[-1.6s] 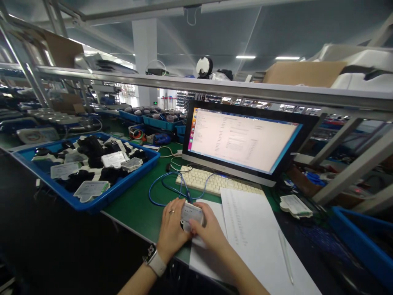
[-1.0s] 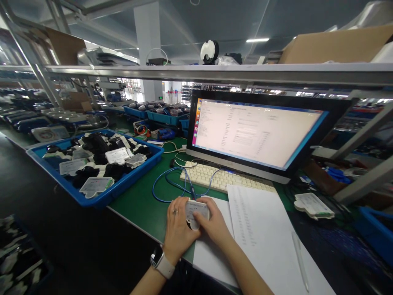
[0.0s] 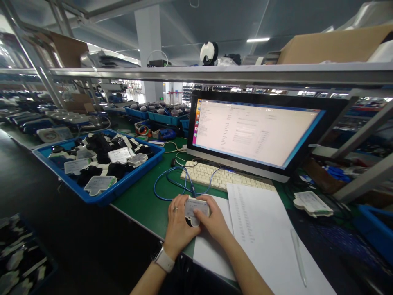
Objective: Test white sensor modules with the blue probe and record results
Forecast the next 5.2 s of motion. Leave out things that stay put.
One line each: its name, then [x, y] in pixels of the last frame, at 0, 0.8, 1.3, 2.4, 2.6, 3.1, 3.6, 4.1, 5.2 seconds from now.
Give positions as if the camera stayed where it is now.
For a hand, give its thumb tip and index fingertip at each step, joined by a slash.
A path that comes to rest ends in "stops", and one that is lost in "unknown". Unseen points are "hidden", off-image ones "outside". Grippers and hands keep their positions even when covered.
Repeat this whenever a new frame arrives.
left hand: [193, 219]/[187, 198] [193, 219]/[187, 197] [193, 220]/[187, 197] [194, 219]/[187, 197] [194, 220]/[187, 197] [194, 221]/[187, 198] [195, 221]/[187, 198] [195, 220]/[187, 198] [194, 182]/[191, 186]
right hand: [197, 210]/[197, 201] [197, 210]/[197, 201] [197, 210]/[197, 201] [197, 210]/[197, 201] [197, 210]/[197, 201] [197, 210]/[197, 201] [197, 210]/[197, 201] [196, 210]/[196, 201] [214, 200]/[206, 193]

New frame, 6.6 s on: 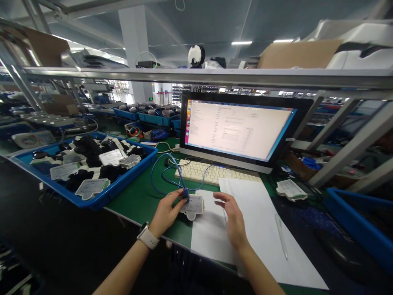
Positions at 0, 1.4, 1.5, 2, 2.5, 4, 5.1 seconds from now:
blue probe with cable: [185, 195] [183, 203] [183, 203] [183, 202] [184, 203] [165, 197] [165, 197]
white pen: [281, 236] [281, 236] [281, 236] [281, 236] [281, 236] [281, 236] [285, 279]
black computer mouse: [336, 252] [335, 244] [333, 244] hidden hidden [323, 244] [336, 250]
left hand: [184, 200]/[186, 192] [181, 206]/[187, 199] [181, 206]/[186, 199] [182, 206]/[187, 199] [181, 206]/[187, 200] [172, 203]/[169, 196] [170, 203]/[168, 198]
right hand: [227, 202]/[216, 196] [320, 240]/[316, 228] [320, 240]/[316, 228] unknown

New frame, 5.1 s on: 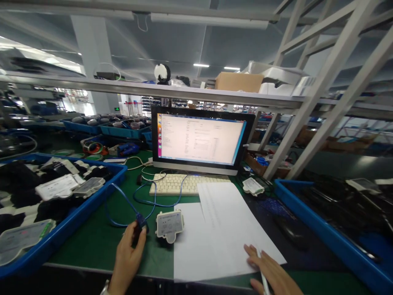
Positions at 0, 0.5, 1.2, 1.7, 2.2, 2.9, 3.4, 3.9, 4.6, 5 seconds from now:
white pen: [263, 276] [244, 222] [233, 223] [233, 223] [233, 224] [233, 223] [233, 223] [238, 222] [243, 215] [241, 217]
right hand: [254, 279]/[243, 259] [231, 217]/[224, 219] [220, 221]/[225, 227] [220, 221]/[226, 227] [220, 221]/[227, 228] [221, 221]/[226, 228] [219, 220]/[225, 228] [222, 214]/[227, 222] [226, 210]/[228, 215] [227, 216]/[231, 221]

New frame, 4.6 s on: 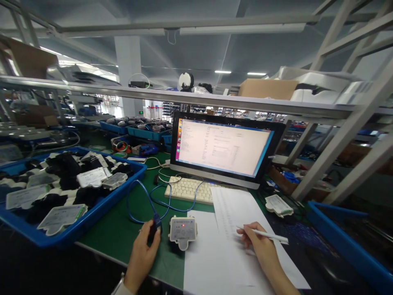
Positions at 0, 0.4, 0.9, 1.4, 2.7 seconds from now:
white pen: [264, 234] [262, 236] [257, 239] [257, 240] [281, 233]
right hand: [244, 225]/[246, 232] [245, 232]/[249, 239] [243, 237]/[245, 244] [242, 237]/[245, 244] [263, 229]/[270, 243]

